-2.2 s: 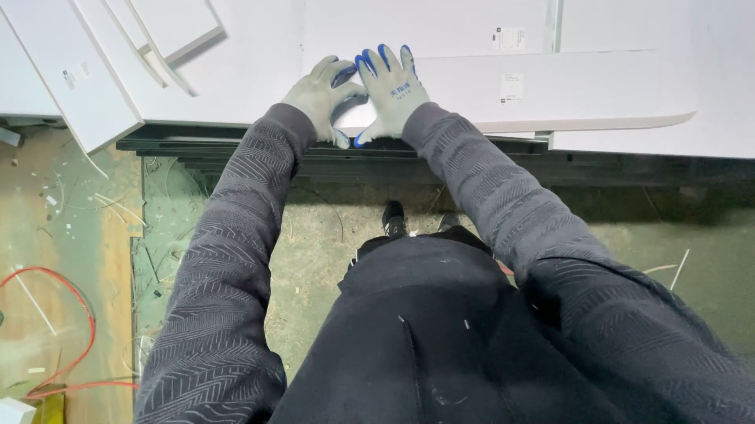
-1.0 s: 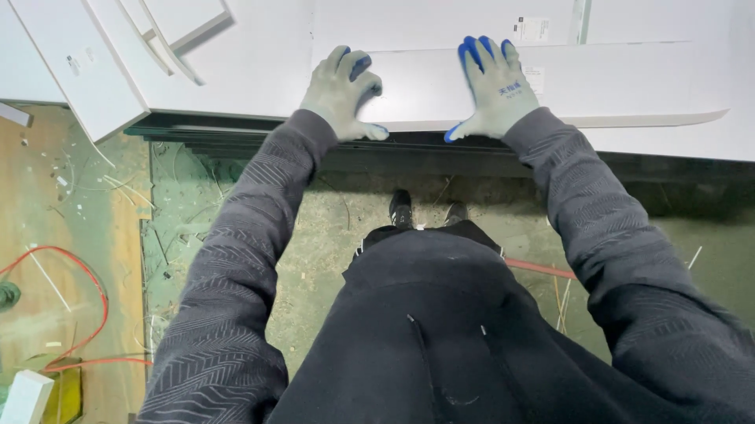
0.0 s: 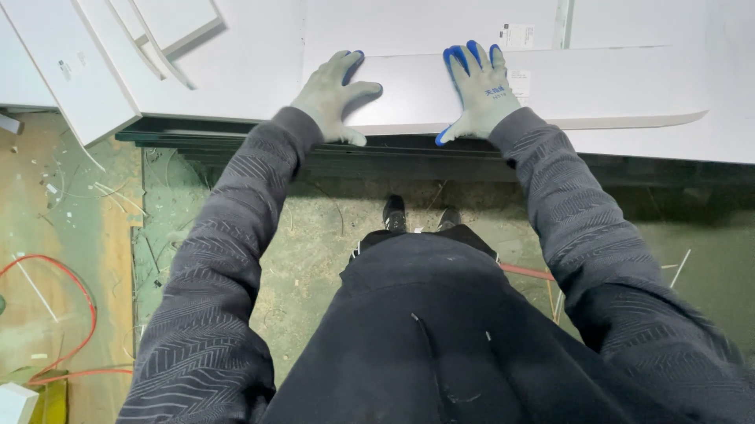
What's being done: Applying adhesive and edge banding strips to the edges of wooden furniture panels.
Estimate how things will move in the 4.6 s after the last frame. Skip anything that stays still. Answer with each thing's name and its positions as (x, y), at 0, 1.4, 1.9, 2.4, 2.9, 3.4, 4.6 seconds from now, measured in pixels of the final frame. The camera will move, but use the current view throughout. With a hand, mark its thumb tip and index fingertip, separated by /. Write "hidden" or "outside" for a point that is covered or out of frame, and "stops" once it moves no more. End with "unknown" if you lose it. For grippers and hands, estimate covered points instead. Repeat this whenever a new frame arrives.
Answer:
left hand: (367, 148)/(382, 92) (350, 110)/(367, 63) (351, 110)/(370, 64) (351, 109)/(369, 62) (349, 108)/(369, 62) (350, 108)/(370, 62) (415, 107)/(426, 59)
right hand: (435, 146)/(449, 51) (329, 152)/(336, 124) (335, 143)/(344, 148) (361, 148)/(364, 160) (380, 149)/(386, 153) (410, 149)/(413, 152) (394, 143)/(398, 151)

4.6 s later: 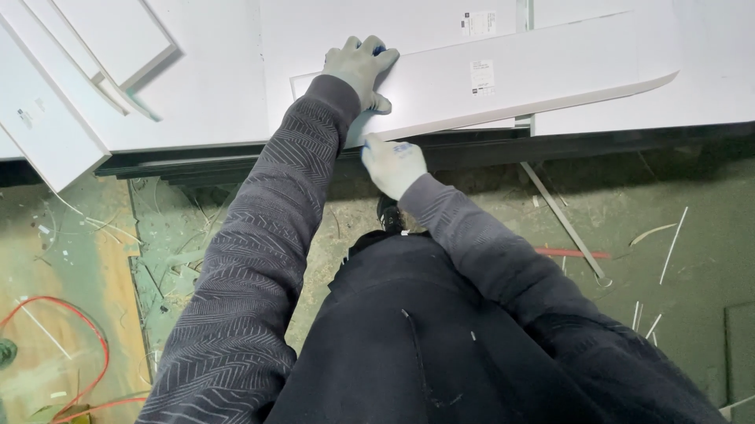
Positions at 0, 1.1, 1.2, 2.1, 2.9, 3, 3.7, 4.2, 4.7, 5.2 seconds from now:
long white panel with edge banding: (467, 84) (465, 84) (465, 84) (462, 86) (450, 94) (449, 91) (451, 94) stops
left hand: (388, 107)/(393, 57) (384, 108)/(393, 58) (384, 108)/(393, 58) (383, 113)/(392, 61) (495, 80)/(483, 47) (494, 84)/(484, 50) (490, 95)/(484, 60) stops
right hand: (372, 147)/(377, 154) (430, 138)/(429, 145) (439, 136)/(438, 146) (477, 126)/(472, 137) (488, 125)/(486, 134) (494, 123)/(489, 134) (519, 133)/(507, 149) (553, 129)/(533, 141) (556, 132)/(536, 137) (612, 129)/(588, 132)

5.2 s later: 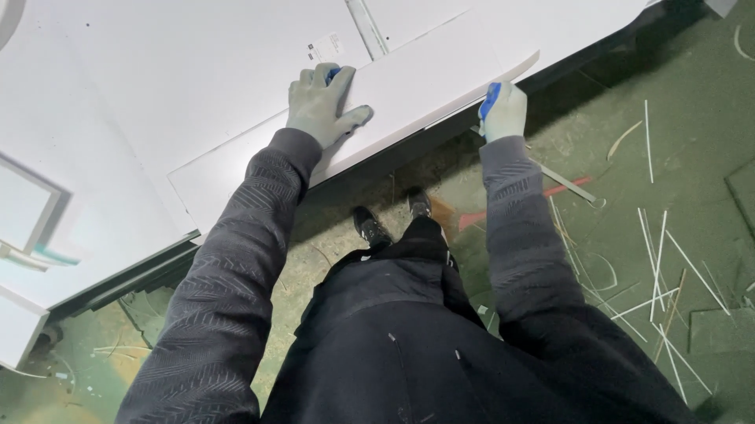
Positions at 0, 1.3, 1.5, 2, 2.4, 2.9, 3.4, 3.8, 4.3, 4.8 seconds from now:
long white panel with edge banding: (337, 124) (330, 126) (334, 126) (333, 123) (332, 119) (333, 123) (322, 134) (338, 123) stops
left hand: (369, 108)/(353, 77) (367, 108)/(349, 77) (368, 106)/(350, 77) (353, 99)/(352, 72) (335, 115)/(331, 75) (338, 116)/(332, 78) (333, 202)/(331, 211) (337, 185)/(333, 180) (296, 209)/(298, 204) (268, 222)/(275, 225)
right hand: (501, 88)/(482, 99) (456, 103)/(446, 124) (413, 127)/(407, 146) (385, 144)/(383, 164) (350, 164)/(358, 172) (326, 190)/(334, 189) (316, 111)/(311, 91) (307, 121)/(290, 99) stops

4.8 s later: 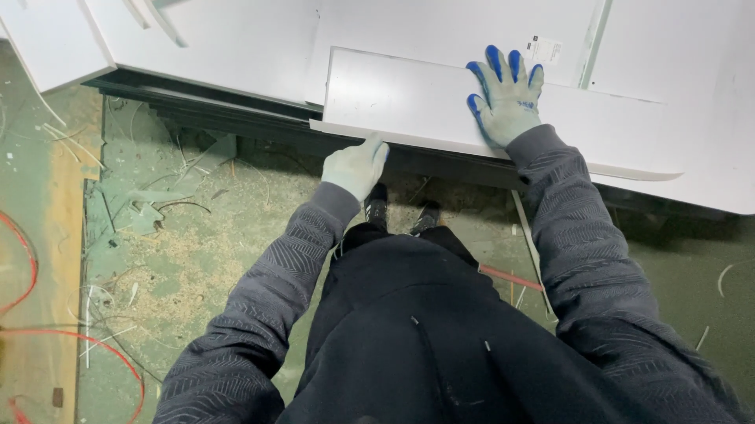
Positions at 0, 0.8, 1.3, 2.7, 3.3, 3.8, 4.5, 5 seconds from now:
long white panel with edge banding: (498, 113) (502, 113) (502, 115) (505, 117) (509, 119) (514, 120) (555, 67) (434, 25)
left hand: (384, 146)/(379, 152) (343, 142)/(344, 152) (344, 137)/(346, 139) (367, 142)/(375, 153) (449, 141)/(453, 155) (497, 155)/(499, 163) (490, 102)/(488, 92) (401, 77)/(392, 69)
right hand: (475, 97)/(473, 64) (477, 98)/(475, 64) (477, 97)/(478, 62) (575, 82)/(591, 45) (684, 178)/(699, 169) (563, 140)/(584, 98) (643, 135)/(692, 111) (541, 126)/(520, 67)

